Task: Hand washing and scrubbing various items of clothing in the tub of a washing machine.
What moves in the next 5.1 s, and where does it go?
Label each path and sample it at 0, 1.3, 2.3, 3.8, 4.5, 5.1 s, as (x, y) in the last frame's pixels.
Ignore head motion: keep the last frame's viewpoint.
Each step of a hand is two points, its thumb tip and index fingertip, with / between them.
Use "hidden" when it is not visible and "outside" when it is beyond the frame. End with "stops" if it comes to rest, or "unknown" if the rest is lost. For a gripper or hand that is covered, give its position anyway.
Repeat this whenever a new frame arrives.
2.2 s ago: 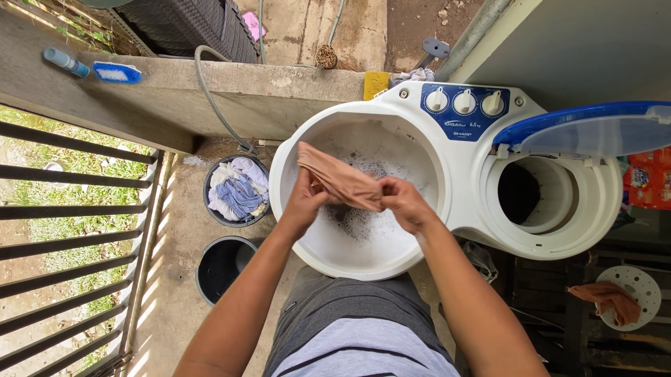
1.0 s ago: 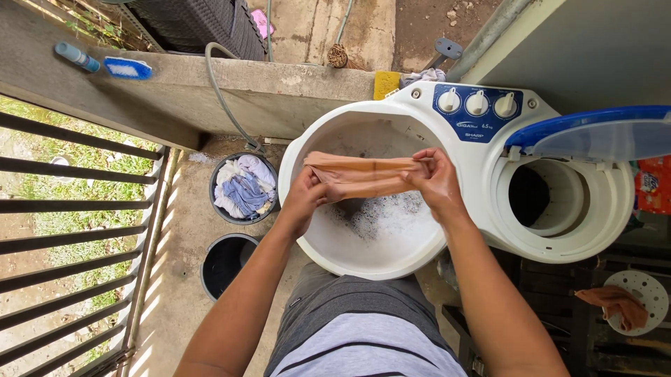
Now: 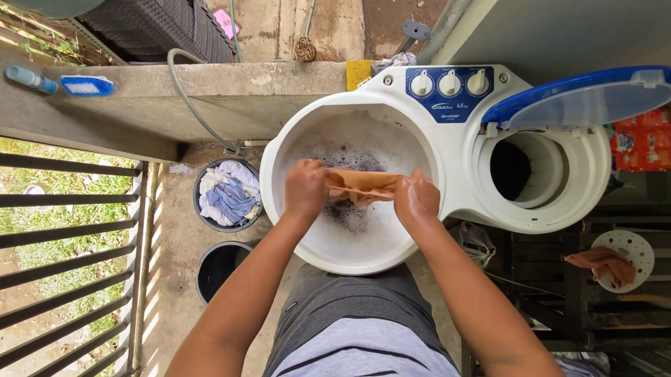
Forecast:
tan underwear: (360, 186) (359, 167) hidden (349, 184) (369, 170) (360, 161)
left hand: (320, 175)/(324, 171) (325, 157)/(337, 142) (327, 213)/(327, 208) (354, 212)/(338, 156) (371, 173)/(383, 139) (382, 174)/(369, 156)
right hand: (401, 183)/(405, 186) (393, 171)/(386, 146) (361, 213)/(361, 211) (343, 177)/(343, 172) (402, 179)/(398, 170) (348, 194)/(347, 181)

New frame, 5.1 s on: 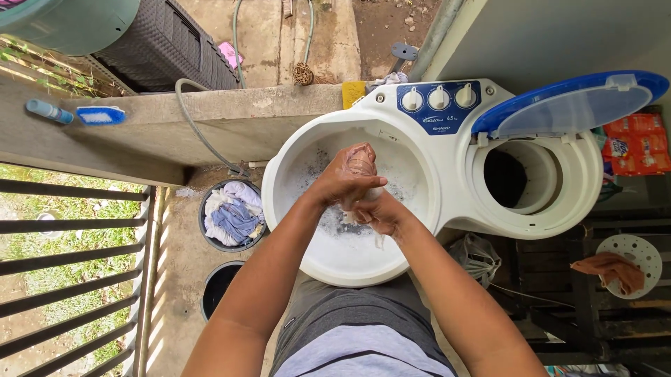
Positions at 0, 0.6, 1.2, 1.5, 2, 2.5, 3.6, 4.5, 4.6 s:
tan underwear: (362, 173) (364, 177) (354, 194) (359, 200) (373, 185) (388, 131) (378, 153) (355, 145) (337, 162)
left hand: (384, 182)/(370, 166) (371, 176)/(369, 171) (354, 188)/(350, 167) (339, 205)/(339, 193) (364, 200)/(362, 167) (347, 107)/(358, 99) (306, 160)/(299, 144) (240, 186)/(261, 154) (276, 181)/(272, 149)
right hand: (352, 207)/(350, 195) (348, 199)/(354, 196) (357, 213)/(361, 190) (376, 188)/(374, 177) (379, 156)/(387, 157) (444, 131)/(435, 115) (444, 124)/(450, 106) (517, 105)/(444, 104) (431, 143)/(388, 139)

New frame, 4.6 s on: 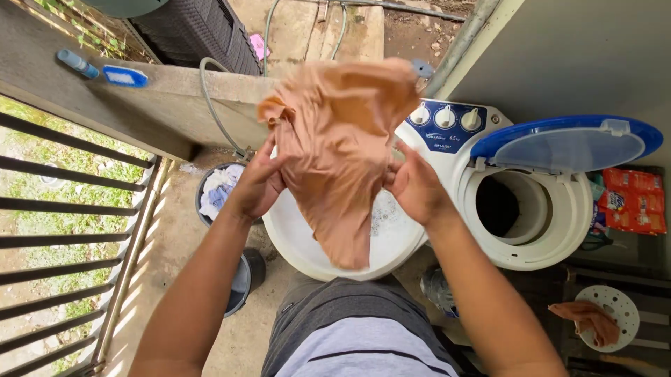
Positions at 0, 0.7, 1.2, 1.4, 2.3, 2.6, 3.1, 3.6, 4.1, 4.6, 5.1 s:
tan underwear: (338, 147) (348, 171) (399, 167) (478, 181) (532, 200) (502, 213) stops
left hand: (278, 153)/(279, 126) (281, 162)/(278, 164) (425, 199)/(431, 180) (440, 189)/(449, 184) (527, 209)/(522, 205) (492, 223)/(491, 221) (496, 233)/(492, 223) (464, 196)/(476, 181) (294, 188)/(295, 185) (294, 186)/(293, 186) (301, 191)/(302, 187)
right hand: (427, 144)/(389, 137) (405, 159)/(406, 157) (440, 171)/(422, 160) (521, 183)/(486, 166) (545, 215)/(561, 202) (489, 233)/(508, 221) (477, 224)/(495, 212) (467, 185)/(475, 174) (330, 216)/(340, 212) (331, 199)/(319, 214) (345, 180)/(355, 176)

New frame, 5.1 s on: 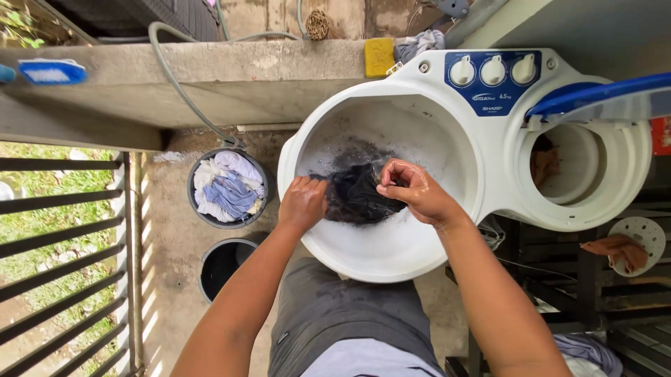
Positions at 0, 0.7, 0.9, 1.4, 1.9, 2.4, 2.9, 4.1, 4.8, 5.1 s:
black boxer briefs: (362, 193) (406, 204) (393, 204) (384, 221) (384, 199) (353, 186) (365, 206) (361, 207) (353, 180) (363, 187)
left hand: (322, 198)/(323, 193) (363, 185)/(367, 178) (379, 193)/(370, 193) (355, 213)/(332, 206) (319, 200)/(319, 195) (343, 210)/(337, 172) (331, 193)/(313, 189) (352, 204)/(339, 197) (347, 164)/(353, 167) (343, 188)/(327, 165)
right hand: (381, 193)/(392, 186) (444, 202)/(450, 193) (413, 211)/(409, 191) (419, 221)/(427, 205) (443, 209)/(443, 190) (373, 211)/(373, 186) (383, 188)/(383, 185) (380, 200)/(380, 200) (356, 191)/(359, 182) (381, 202)/(380, 199)

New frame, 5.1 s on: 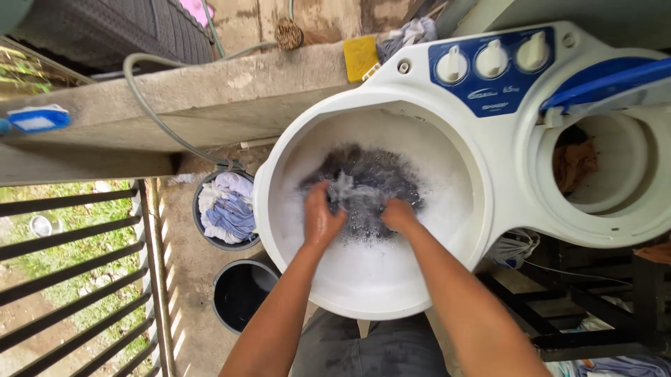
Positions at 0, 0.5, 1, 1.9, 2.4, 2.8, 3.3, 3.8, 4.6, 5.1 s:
black boxer briefs: (362, 201) (413, 217) (421, 202) (423, 267) (420, 215) (410, 196) (405, 220) (408, 208) (450, 234) (482, 215)
left hand: (337, 206)/(316, 184) (400, 213)/(395, 200) (461, 252)/(445, 185) (435, 242)/(438, 221) (460, 217)/(428, 216) (417, 210)/(416, 205) (377, 196)/(385, 180) (381, 221)/(372, 209) (342, 186)/(300, 174) (319, 209)/(332, 199)
right hand: (384, 214)/(384, 210) (465, 235)/(433, 223) (416, 233)/(428, 166) (461, 270)/(385, 250) (384, 253)/(388, 225) (378, 221)/(384, 205) (434, 259)/(421, 188) (428, 212)/(446, 188) (563, 229)/(543, 227) (652, 210)/(660, 181)

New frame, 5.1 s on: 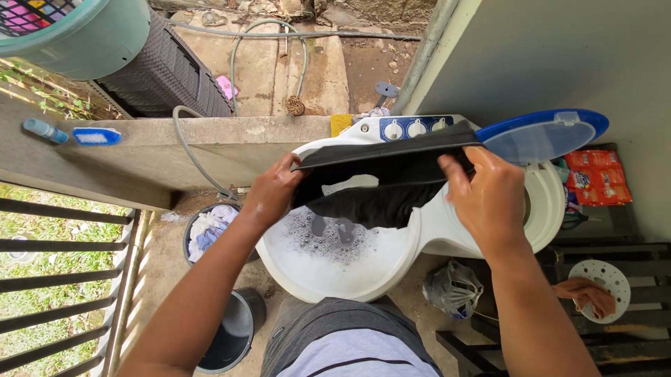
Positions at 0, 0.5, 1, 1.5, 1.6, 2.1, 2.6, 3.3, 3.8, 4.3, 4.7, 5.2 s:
black boxer briefs: (380, 180) (356, 175) (351, 194) (351, 187) (349, 184) (356, 208) (379, 212) (506, 190) (484, 193) (472, 197) stops
left hand: (290, 181)/(299, 176) (265, 175)/(279, 177) (278, 162)/(275, 166) (340, 186)/(326, 171) (345, 185)/(336, 163) (330, 199)/(352, 203) (342, 172)/(394, 191) (489, 185)/(484, 191) (468, 211)/(486, 192) (457, 214)/(475, 196) (397, 205)/(408, 184) (288, 225)/(285, 223)
right hand: (439, 162)/(450, 157) (449, 180)/(441, 165) (443, 170)/(449, 167) (360, 195)/(370, 167) (356, 196)/(364, 174) (354, 197)/(356, 184) (403, 218)/(413, 202) (519, 205)/(531, 192) (478, 214)/(494, 192) (468, 218)/(480, 194) (401, 199)/(405, 184) (329, 247)/(334, 243)

